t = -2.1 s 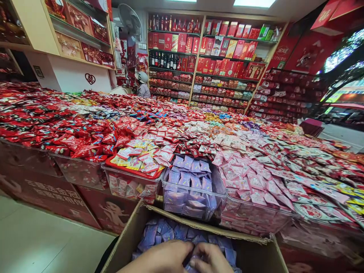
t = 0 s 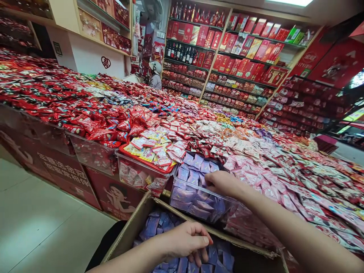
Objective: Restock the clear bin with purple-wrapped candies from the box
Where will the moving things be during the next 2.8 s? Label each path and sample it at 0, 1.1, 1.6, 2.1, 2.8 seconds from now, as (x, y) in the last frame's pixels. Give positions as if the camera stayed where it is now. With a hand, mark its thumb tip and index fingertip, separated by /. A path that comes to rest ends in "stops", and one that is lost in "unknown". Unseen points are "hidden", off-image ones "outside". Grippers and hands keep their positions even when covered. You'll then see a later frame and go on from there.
purple-wrapped candy: hidden hidden hidden (196, 267) (216, 243)
left hand: (211, 241)/(212, 244) (207, 261)/(211, 262) (182, 260)/(186, 262) outside/(190, 257) (220, 247)/(218, 243)
right hand: (210, 187)/(210, 187) (207, 184)/(207, 180) unknown

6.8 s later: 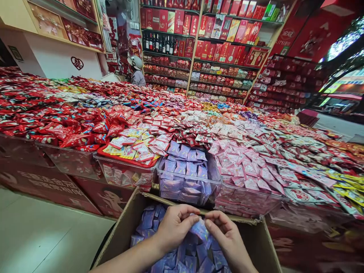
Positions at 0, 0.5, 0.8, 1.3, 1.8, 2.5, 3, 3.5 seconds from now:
purple-wrapped candy: (198, 230) (199, 217) (200, 222) (201, 218) (203, 224) (199, 225) (206, 209) (186, 153)
left hand: (199, 217)/(200, 214) (202, 222)/(198, 204) (202, 229)/(200, 212) (200, 215)/(195, 201) (202, 220)/(197, 202) (201, 226)/(198, 210) (190, 201)/(199, 211) (199, 225)/(201, 230)
right hand: (206, 223)/(205, 221) (207, 222)/(206, 223) (205, 232)/(205, 223) (218, 229)/(210, 222) (210, 221)/(210, 224) (207, 233)/(209, 233) (217, 214)/(208, 207) (190, 157)/(190, 158)

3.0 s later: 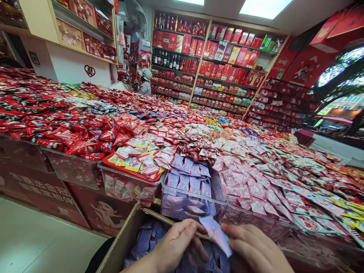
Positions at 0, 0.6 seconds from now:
purple-wrapped candy: (216, 234) (191, 167)
left hand: (198, 223)/(206, 234) (206, 252)/(207, 257)
right hand: (228, 240)/(220, 232) (195, 171)/(195, 172)

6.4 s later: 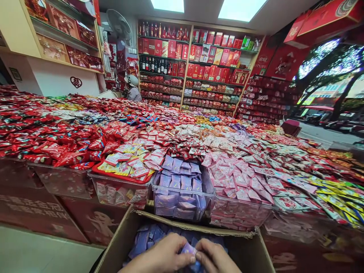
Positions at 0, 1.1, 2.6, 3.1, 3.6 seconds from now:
purple-wrapped candy: (191, 254) (195, 245) hidden (164, 175) hidden
left hand: (193, 258)/(187, 262) (196, 231)/(196, 230) (187, 228)/(199, 230) (193, 248)/(199, 251) (201, 266)/(201, 266)

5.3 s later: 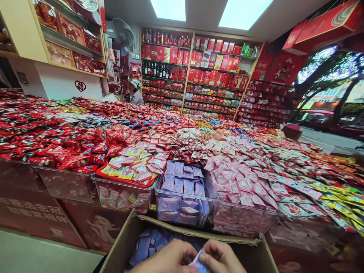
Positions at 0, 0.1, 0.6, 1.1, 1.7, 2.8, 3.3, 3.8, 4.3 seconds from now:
purple-wrapped candy: (200, 262) (201, 257) (202, 247) (199, 255) (204, 260) (192, 187) (175, 186) hidden hidden
left hand: outside/(198, 265) (202, 257)/(203, 253) (202, 238)/(202, 240) (204, 249)/(203, 230) (206, 256)/(205, 226) (194, 228)/(202, 243) (194, 232)/(202, 253) (200, 240)/(205, 260) (202, 259)/outside
right hand: (200, 251)/(205, 259) (206, 244)/(210, 254) (212, 246)/(213, 253) outside/(202, 263) (212, 243)/(212, 253) (198, 192)/(199, 194) (176, 191)/(179, 189) (170, 175)/(168, 171) (175, 185)/(172, 182)

